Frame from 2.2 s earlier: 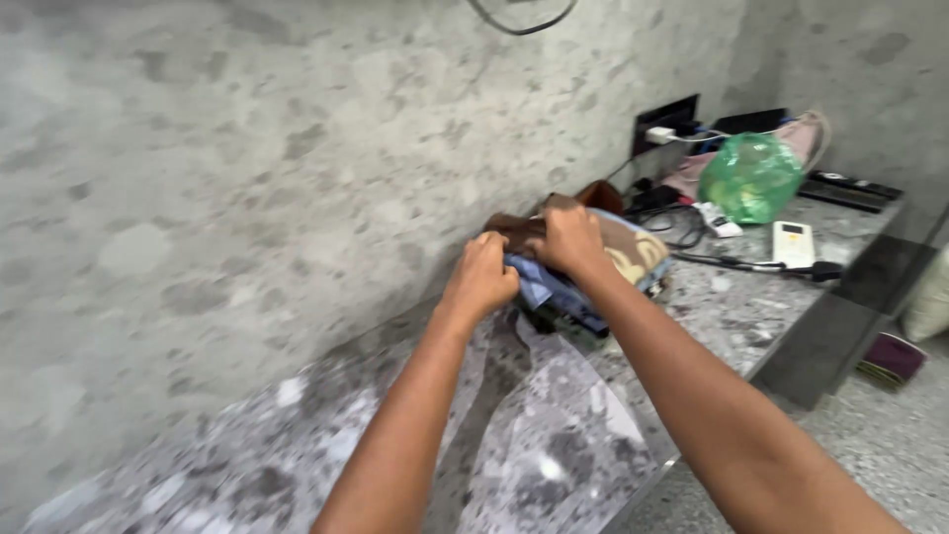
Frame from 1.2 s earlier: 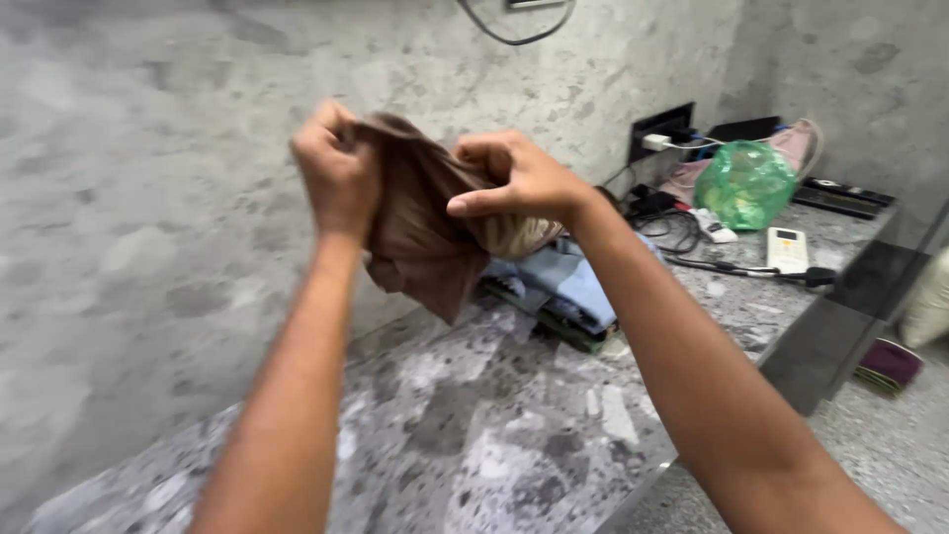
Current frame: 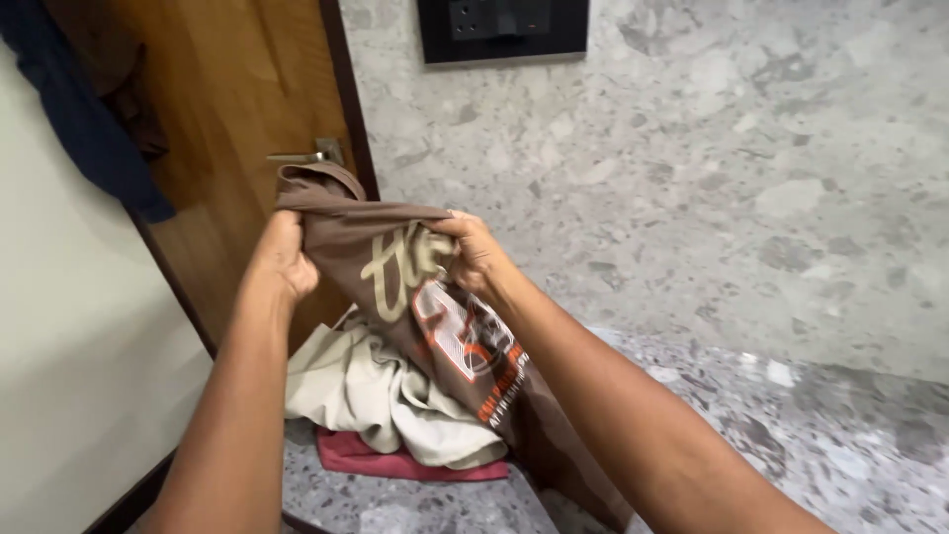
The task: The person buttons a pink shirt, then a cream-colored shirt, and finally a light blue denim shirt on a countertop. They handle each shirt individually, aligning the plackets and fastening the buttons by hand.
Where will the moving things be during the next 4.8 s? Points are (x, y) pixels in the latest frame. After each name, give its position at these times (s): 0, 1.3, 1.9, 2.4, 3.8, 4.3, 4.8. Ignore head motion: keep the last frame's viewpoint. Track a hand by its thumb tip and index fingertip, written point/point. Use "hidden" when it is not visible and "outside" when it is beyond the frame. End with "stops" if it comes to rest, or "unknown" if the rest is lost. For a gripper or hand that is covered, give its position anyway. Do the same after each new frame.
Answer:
brown printed T-shirt: (423, 297) (434, 317) stops
light blue denim shirt: outside outside outside outside outside (911, 386) (670, 428)
left hand: (325, 192)/(340, 201) (524, 315)/(509, 273) outside outside outside (806, 340)/(815, 343) (577, 366)/(578, 368)
right hand: (430, 222)/(428, 212) (534, 329)/(535, 328) outside outside outside (860, 436)/(847, 384) (673, 368)/(680, 372)

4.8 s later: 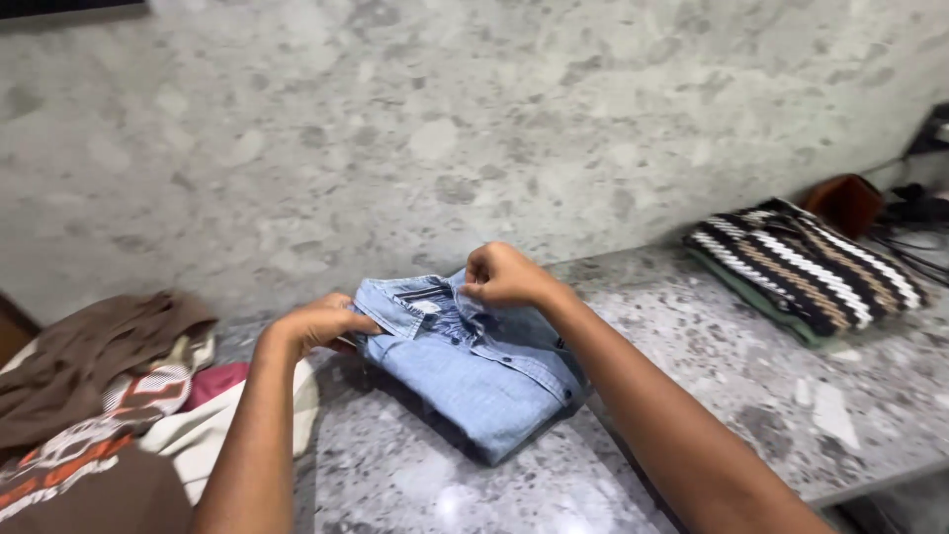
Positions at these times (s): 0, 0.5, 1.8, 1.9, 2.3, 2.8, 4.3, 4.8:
light blue denim shirt: (474, 363) (449, 357) (466, 329) (469, 331) (426, 258) (454, 332) (462, 379) (466, 383)
left hand: (380, 326)/(383, 325) (415, 315)/(374, 285) (364, 356)/(391, 315) (393, 358)/(402, 303) (292, 86)/(280, 76) (373, 303)/(377, 237) (382, 337)/(404, 330) (345, 310)/(348, 297)
right hand: (468, 293)/(474, 293) (452, 323)/(466, 301) (500, 228)/(496, 228) (499, 236)/(491, 242) (537, 250)/(486, 241) (566, 218)/(544, 220) (501, 248)/(482, 248) (504, 307)/(483, 304)

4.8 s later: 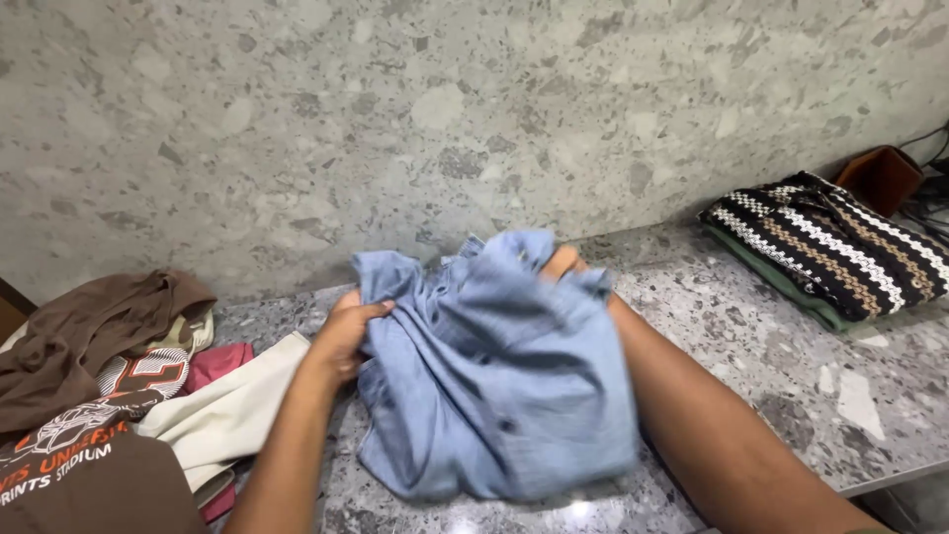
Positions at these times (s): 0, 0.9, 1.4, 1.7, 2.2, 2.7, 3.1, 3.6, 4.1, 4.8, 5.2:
light blue denim shirt: (497, 371) (489, 367) (469, 393) (468, 387) (470, 369) (473, 381) (481, 392) (498, 401) (493, 380) (459, 386) (468, 386)
left hand: (379, 296)/(382, 283) (380, 318)/(395, 305) (398, 359)/(396, 333) (380, 330)/(388, 324) (326, 308)/(350, 290) (319, 276)/(300, 307) (414, 331)/(415, 331) (448, 318)/(426, 323) (448, 313)/(465, 326) (345, 286)/(328, 268) (424, 301)/(427, 292)
right hand: (536, 296)/(515, 292) (518, 257)/(513, 263) (519, 291)/(499, 287) (536, 258)/(528, 264) (578, 264)/(544, 233) (551, 229)/(561, 214) (461, 316)/(461, 306) (476, 297)/(466, 285) (460, 222)/(466, 209) (429, 303)/(447, 286) (453, 339)/(466, 299)

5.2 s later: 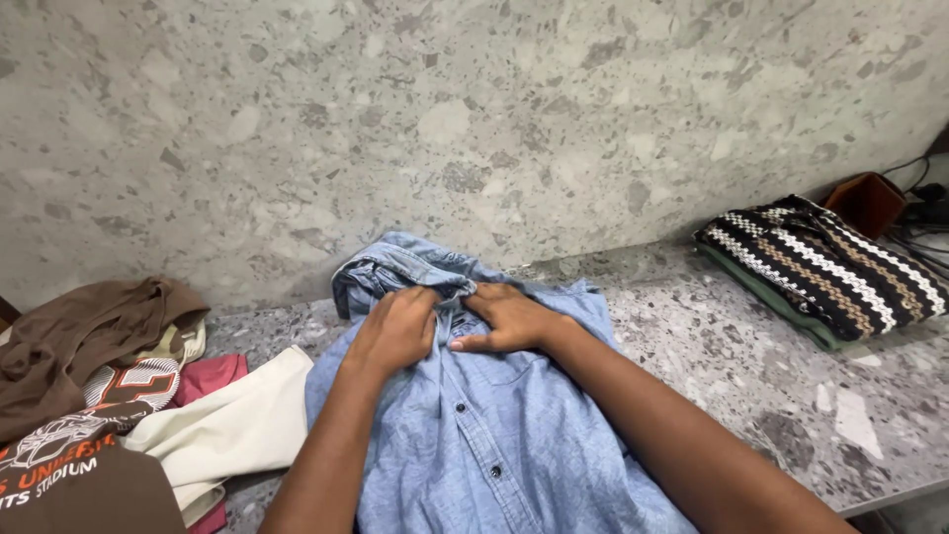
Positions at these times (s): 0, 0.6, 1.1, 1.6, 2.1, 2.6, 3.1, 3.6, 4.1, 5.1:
light blue denim shirt: (472, 398) (492, 394) (491, 388) (489, 384) (492, 388) (494, 381) (501, 386) (496, 385) (496, 381) (489, 374)
left hand: (431, 311)/(435, 302) (445, 315)/(435, 301) (449, 312)/(440, 300) (448, 303)/(441, 298) (444, 302)/(442, 301) (441, 303)/(453, 292) (460, 307)/(460, 297) (464, 311)/(455, 302) (454, 301)/(451, 301) (457, 299)/(446, 297)
right hand: (459, 350)/(471, 310) (479, 307)/(491, 295) (450, 296)/(454, 295) (454, 287)/(457, 299) (454, 293)/(459, 307) (488, 255)/(481, 265) (459, 263)/(471, 287) (463, 298)/(468, 305) (449, 296)/(467, 308) (460, 287)/(468, 306)

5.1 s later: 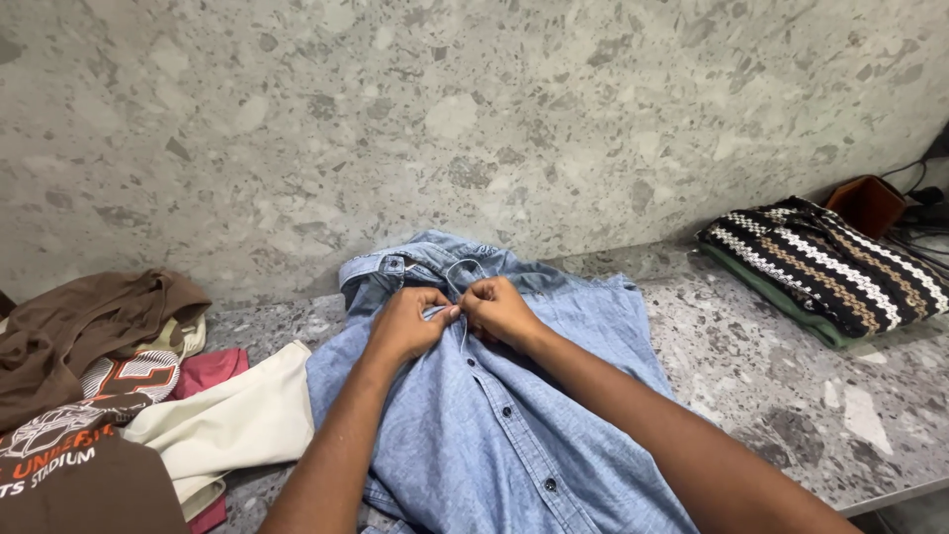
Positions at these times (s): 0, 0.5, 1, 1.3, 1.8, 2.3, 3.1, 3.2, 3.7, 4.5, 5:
left hand: (458, 310)/(447, 307) (443, 293)/(446, 304) (464, 336)/(485, 336) (483, 338)/(484, 333) (467, 321)/(459, 307) (463, 310)/(458, 307) (459, 317)/(452, 322) (458, 318)/(451, 323) (460, 326)/(449, 327) (464, 319)/(456, 325) (460, 327)/(450, 334)
right hand: (461, 298)/(469, 316) (463, 305)/(469, 317) (488, 266)/(489, 285) (476, 258)/(484, 283) (470, 309)/(479, 317) (471, 303)/(479, 315) (463, 309)/(471, 313) (465, 311)/(470, 319) (462, 313)/(466, 320) (465, 315)/(470, 318) (467, 322)/(471, 325)

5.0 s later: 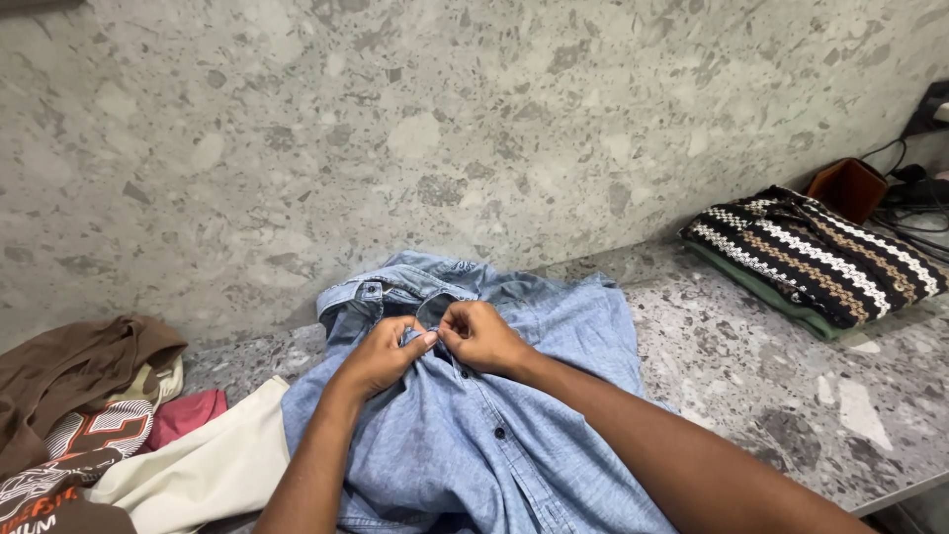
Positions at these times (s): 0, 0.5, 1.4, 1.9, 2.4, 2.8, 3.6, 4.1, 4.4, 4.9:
left hand: (434, 339)/(425, 347) (435, 355)/(445, 351) (446, 346)/(443, 340) (440, 341)/(446, 345) (432, 341)/(441, 354) (481, 379)/(474, 367) (443, 337)/(445, 325) (454, 342)/(454, 344) (464, 345)/(461, 345) (461, 345)/(464, 348)
right hand: (441, 333)/(445, 335) (444, 312)/(447, 318) (447, 338)/(460, 345) (454, 334)/(460, 342) (469, 325)/(473, 332) (475, 291)/(479, 304) (458, 328)/(462, 334) (468, 322)/(468, 331) (465, 327)/(467, 337) (468, 337)/(471, 344)

